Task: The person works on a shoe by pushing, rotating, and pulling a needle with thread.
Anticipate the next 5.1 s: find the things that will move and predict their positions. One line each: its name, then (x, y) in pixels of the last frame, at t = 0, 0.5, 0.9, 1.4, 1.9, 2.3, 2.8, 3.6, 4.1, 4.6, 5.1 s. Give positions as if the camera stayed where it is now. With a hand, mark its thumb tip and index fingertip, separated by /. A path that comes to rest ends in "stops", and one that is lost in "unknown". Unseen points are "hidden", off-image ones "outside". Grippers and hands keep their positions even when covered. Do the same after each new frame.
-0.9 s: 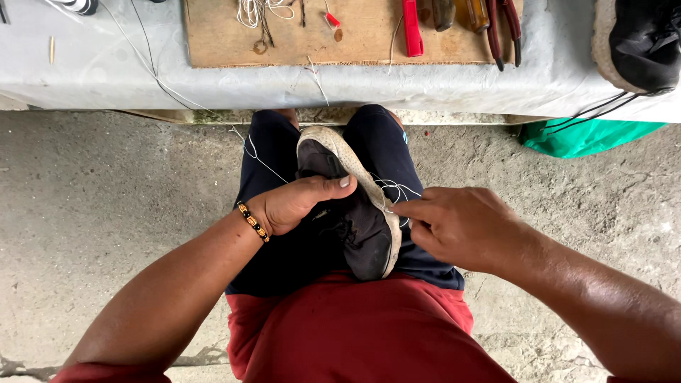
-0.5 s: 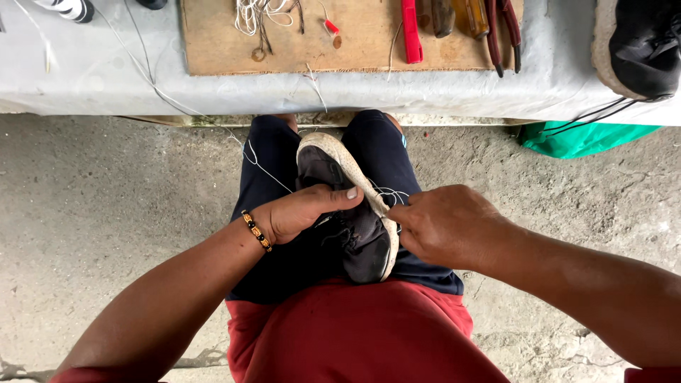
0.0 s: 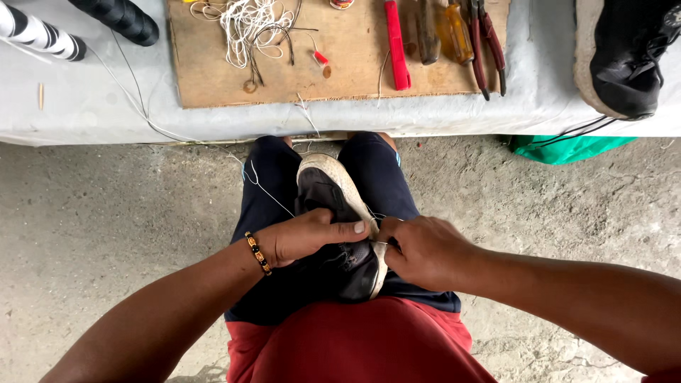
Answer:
black sneaker with white sole: (340, 223) (335, 219) (334, 229) (339, 224) (341, 219) (336, 220) (345, 222) (341, 222) (342, 223) (355, 236) (355, 238)
black-handled stitching needle (awl): (385, 243) (378, 239) (384, 243) (392, 248) (396, 247) (399, 246) (404, 245) (391, 243) (384, 242) (399, 233) (402, 231)
white stitching thread: (376, 216) (376, 218) (377, 220) (378, 221) (383, 220) (381, 216) (391, 215) stops
left hand: (373, 228)/(375, 236) (368, 238)/(373, 231) (367, 250)/(369, 235) (362, 236)/(369, 246) (360, 235)/(367, 245) (359, 245)/(367, 229) (367, 239)/(366, 244) (365, 249)/(337, 245) (362, 249)/(369, 244) (355, 224)/(335, 219) (296, 223)/(289, 216)
right hand: (383, 238)/(387, 252) (381, 237)/(373, 240) (363, 245)/(369, 251) (389, 255)/(382, 249) (386, 255)/(379, 238) (375, 245)/(372, 245) (390, 251)/(386, 244) (381, 261)/(385, 250) (387, 252)/(391, 243) (396, 240)/(403, 232) (398, 239)/(396, 226)

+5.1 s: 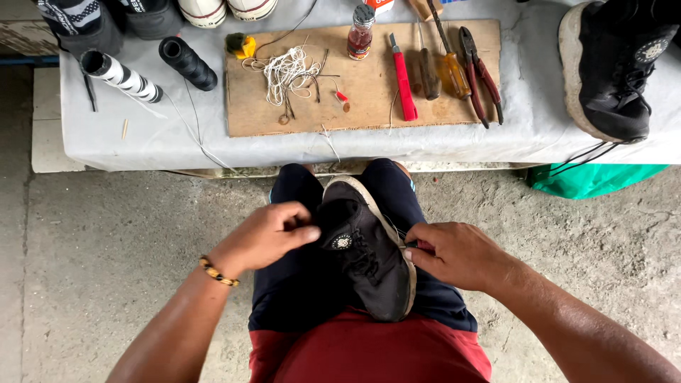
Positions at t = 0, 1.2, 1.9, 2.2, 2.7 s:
black-handled stitching needle (awl): (413, 245) (410, 252) (402, 252) (410, 247) (428, 240)
left hand: (316, 233)/(311, 228) (333, 239)/(332, 243) (331, 244)/(332, 247) (343, 242)/(347, 251) (344, 245)/(356, 248)
right hand: (409, 251)/(408, 241) (408, 255)/(407, 246) (404, 260)/(411, 252) (402, 257)/(420, 251) (400, 249)/(438, 241)

